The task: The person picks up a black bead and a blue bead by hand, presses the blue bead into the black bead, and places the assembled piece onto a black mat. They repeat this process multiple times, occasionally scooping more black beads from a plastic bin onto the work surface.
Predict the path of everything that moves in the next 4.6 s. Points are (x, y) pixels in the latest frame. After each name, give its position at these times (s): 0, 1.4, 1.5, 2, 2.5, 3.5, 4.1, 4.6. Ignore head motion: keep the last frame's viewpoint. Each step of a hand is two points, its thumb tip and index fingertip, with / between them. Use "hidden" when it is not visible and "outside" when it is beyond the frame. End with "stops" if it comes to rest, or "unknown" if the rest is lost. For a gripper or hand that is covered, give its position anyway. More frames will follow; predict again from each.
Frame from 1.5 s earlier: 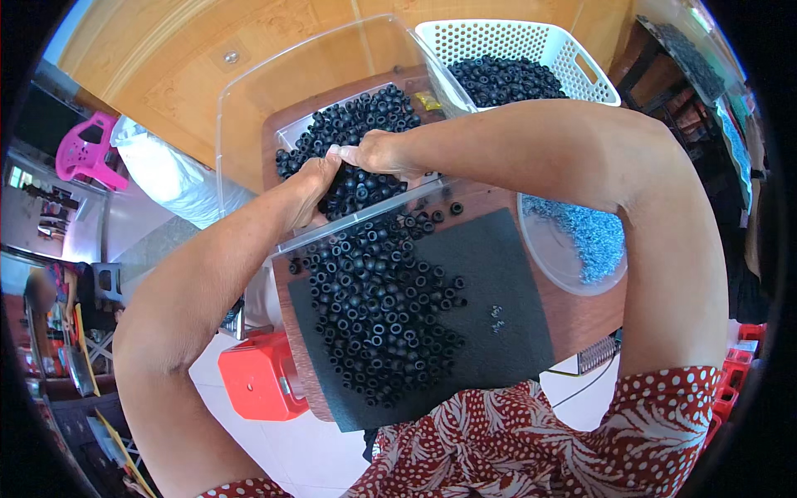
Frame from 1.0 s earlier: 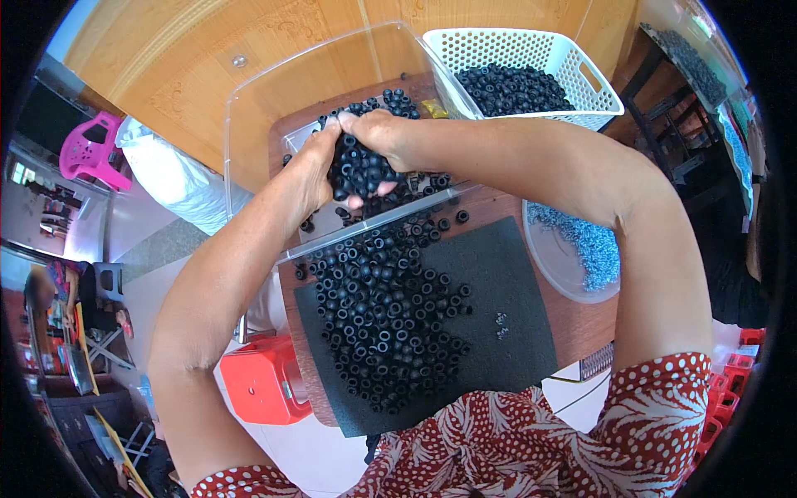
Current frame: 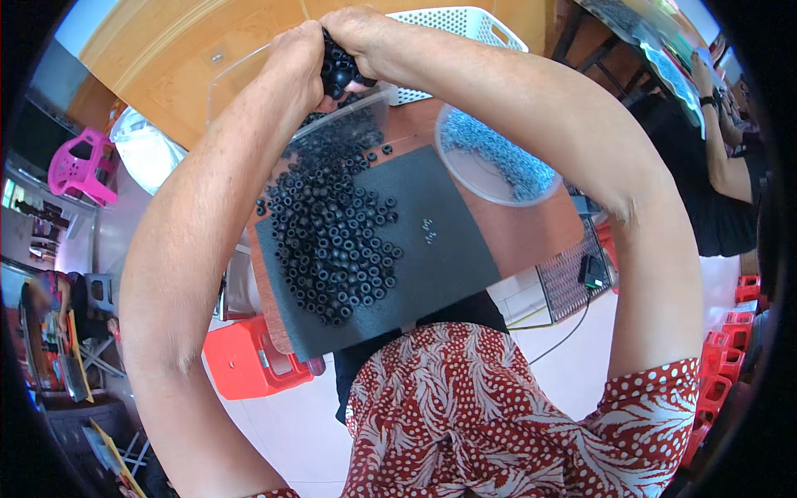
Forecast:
handful of black beads: (339, 68) hidden hidden hidden (414, 188) hidden hidden hidden
left hand: (329, 20)/(337, 39) (389, 142)/(392, 152) (392, 147)/(391, 153) (406, 153)/(399, 151) (394, 152)/(397, 148) (450, 270)/(456, 249) (408, 222)/(408, 209) (394, 217)/(400, 199)
right hand: (325, 29)/(319, 46) (398, 133)/(398, 144) (401, 136)/(399, 146) (415, 138)/(409, 150) (415, 136)/(413, 149) (426, 137)/(412, 149) (437, 142)/(418, 140) (430, 165)/(425, 136)

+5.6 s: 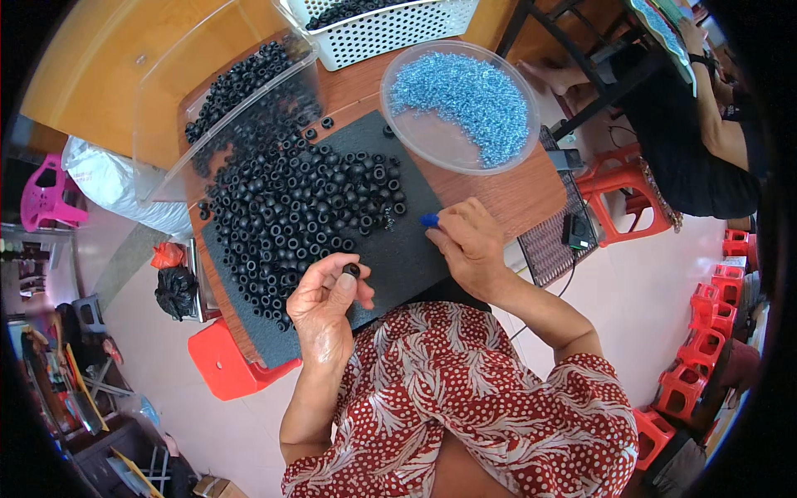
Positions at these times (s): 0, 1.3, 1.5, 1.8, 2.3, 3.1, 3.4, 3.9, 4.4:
black bead: (351, 270) (376, 267) (376, 266) (377, 265) (372, 266) (369, 256) (369, 252) (363, 247) (350, 239)
left hand: (352, 273)/(351, 256) (377, 269)/(377, 255) (377, 268)/(377, 256) (377, 268)/(377, 256) (372, 268)/(373, 255) (376, 260)/(365, 246) (377, 254)/(364, 241) (367, 248)/(354, 236) (359, 243)/(343, 229)
right hand: (432, 235)/(435, 223) (399, 238)/(409, 236) (397, 237)/(407, 235) (405, 240)/(417, 236) (402, 244)/(411, 235) (397, 258)/(409, 248) (384, 262)/(385, 254) (384, 254)/(386, 243) (381, 252)/(388, 244)

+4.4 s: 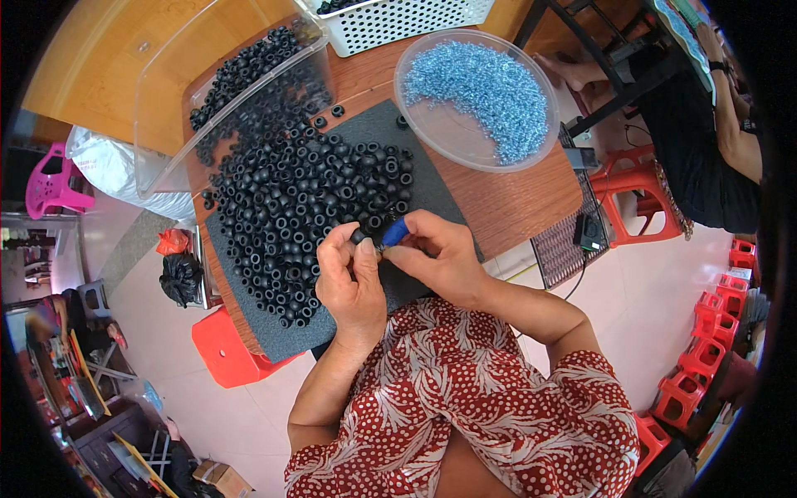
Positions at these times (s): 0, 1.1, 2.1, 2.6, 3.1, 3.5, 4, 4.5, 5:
black bead: (359, 237) hidden hidden (371, 250) (379, 256) (387, 261) (395, 267) (375, 253) (367, 246)
tiny blue bead: (380, 250) hidden (404, 228) (385, 240) hidden hidden hidden hidden hidden
left hand: (368, 241)/(352, 225) (386, 251)/(380, 244) (371, 249)/(363, 234) (362, 250)/(364, 231) (372, 259)/(368, 234) (389, 268)/(389, 247) (393, 269)/(398, 251) (372, 254)/(380, 240) (365, 250)/(367, 235)
right hand: (390, 251)/(398, 243) (394, 242)/(397, 230) (411, 234)/(417, 221) (394, 245)/(399, 234) (398, 284)/(389, 264) (422, 289)/(411, 269) (404, 159)/(404, 152) (393, 191)/(394, 175) (389, 269)/(383, 250)

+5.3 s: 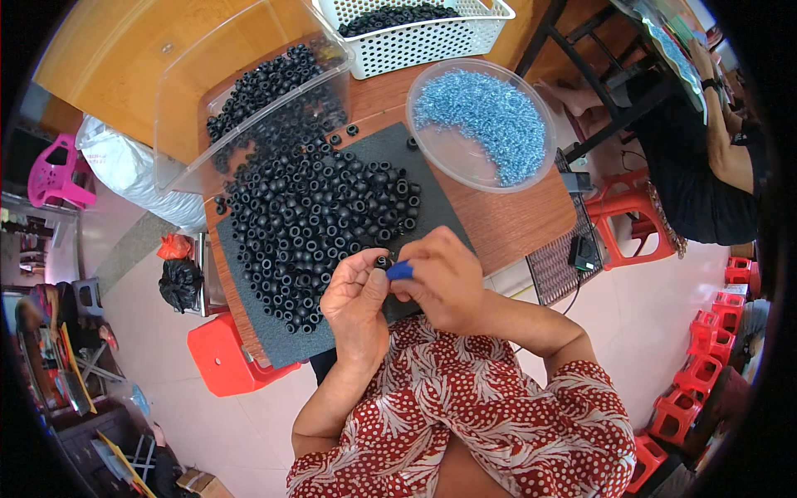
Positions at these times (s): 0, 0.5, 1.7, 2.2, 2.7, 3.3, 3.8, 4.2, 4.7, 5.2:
black bead: (382, 263) (389, 267) (399, 271) (396, 271) hidden hidden (402, 271) (407, 279) hidden hidden
left hand: (380, 268)/(378, 251) (392, 276)/(386, 255) (394, 271)/(400, 258) (395, 272)/(397, 258) (397, 270)/(400, 260) (390, 264)/(395, 259) (385, 269)/(405, 267) (392, 274)/(412, 279) (369, 279)/(380, 269) (371, 278)/(372, 265)
right hand: (403, 280)/(402, 266) (407, 266)/(405, 251) (410, 270)/(413, 257) (407, 270)/(413, 259) (409, 270)/(410, 259) (395, 287)/(412, 266) (405, 279)/(430, 270) (408, 288)/(434, 279) (406, 263)/(438, 255) (415, 1)/outside

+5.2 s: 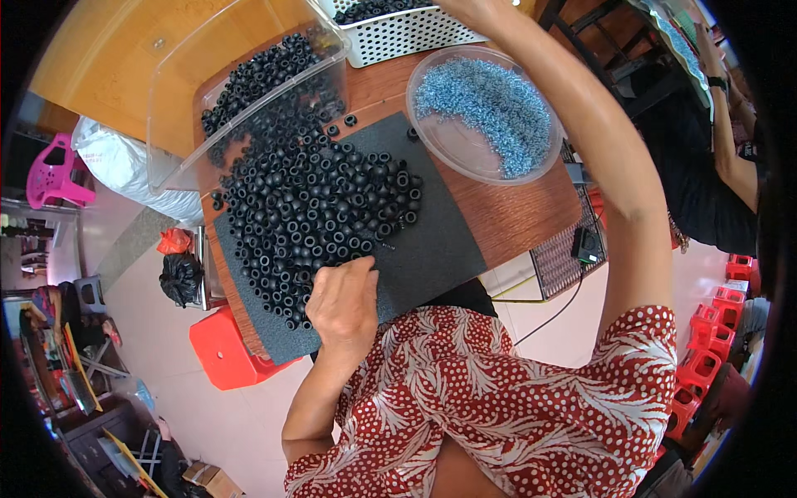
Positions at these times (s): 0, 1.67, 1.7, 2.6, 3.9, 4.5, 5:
left hand: (373, 272)/(374, 258) (375, 274)/(381, 263) (378, 277)/(384, 265) (373, 287)/(371, 277) (403, 290)/(398, 272) (399, 284)/(398, 266) (406, 283)/(404, 270)
right hand: outside (409, 279)/(411, 270) (411, 281)/(413, 272) (401, 252)/(404, 247) (401, 283)/(420, 288) (412, 267)/(426, 277) (423, 230)/(426, 219)

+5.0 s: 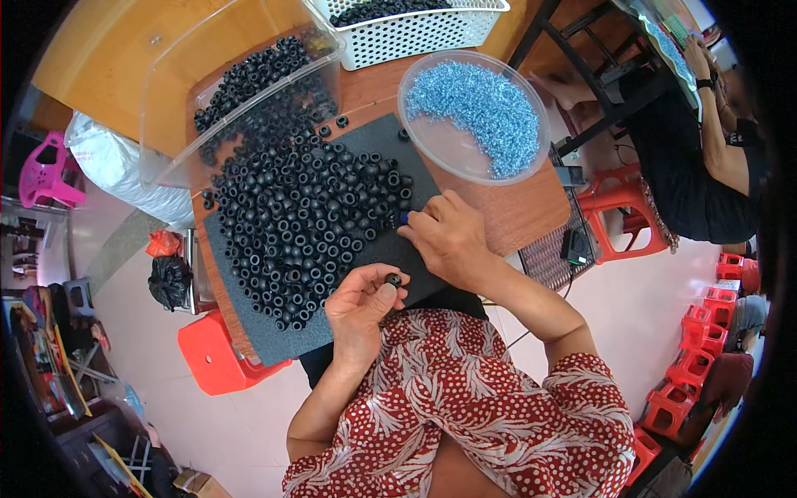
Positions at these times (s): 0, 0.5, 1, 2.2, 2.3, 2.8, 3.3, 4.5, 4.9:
left hand: (394, 284)/(392, 271) (396, 283)/(395, 268) (395, 282)/(395, 269) (394, 281)/(394, 269) (395, 282)/(394, 269) (393, 282)/(393, 268) (390, 283)/(390, 268) (381, 273)/(384, 257) (378, 275)/(390, 262)
right hand: (411, 231)/(414, 220) (413, 226)/(412, 221) (405, 224)/(406, 216) (399, 224)/(403, 218) (397, 225)/(402, 219) (399, 230)/(400, 221) (408, 238)/(400, 227) (403, 262)/(399, 255) (403, 267)/(404, 260)

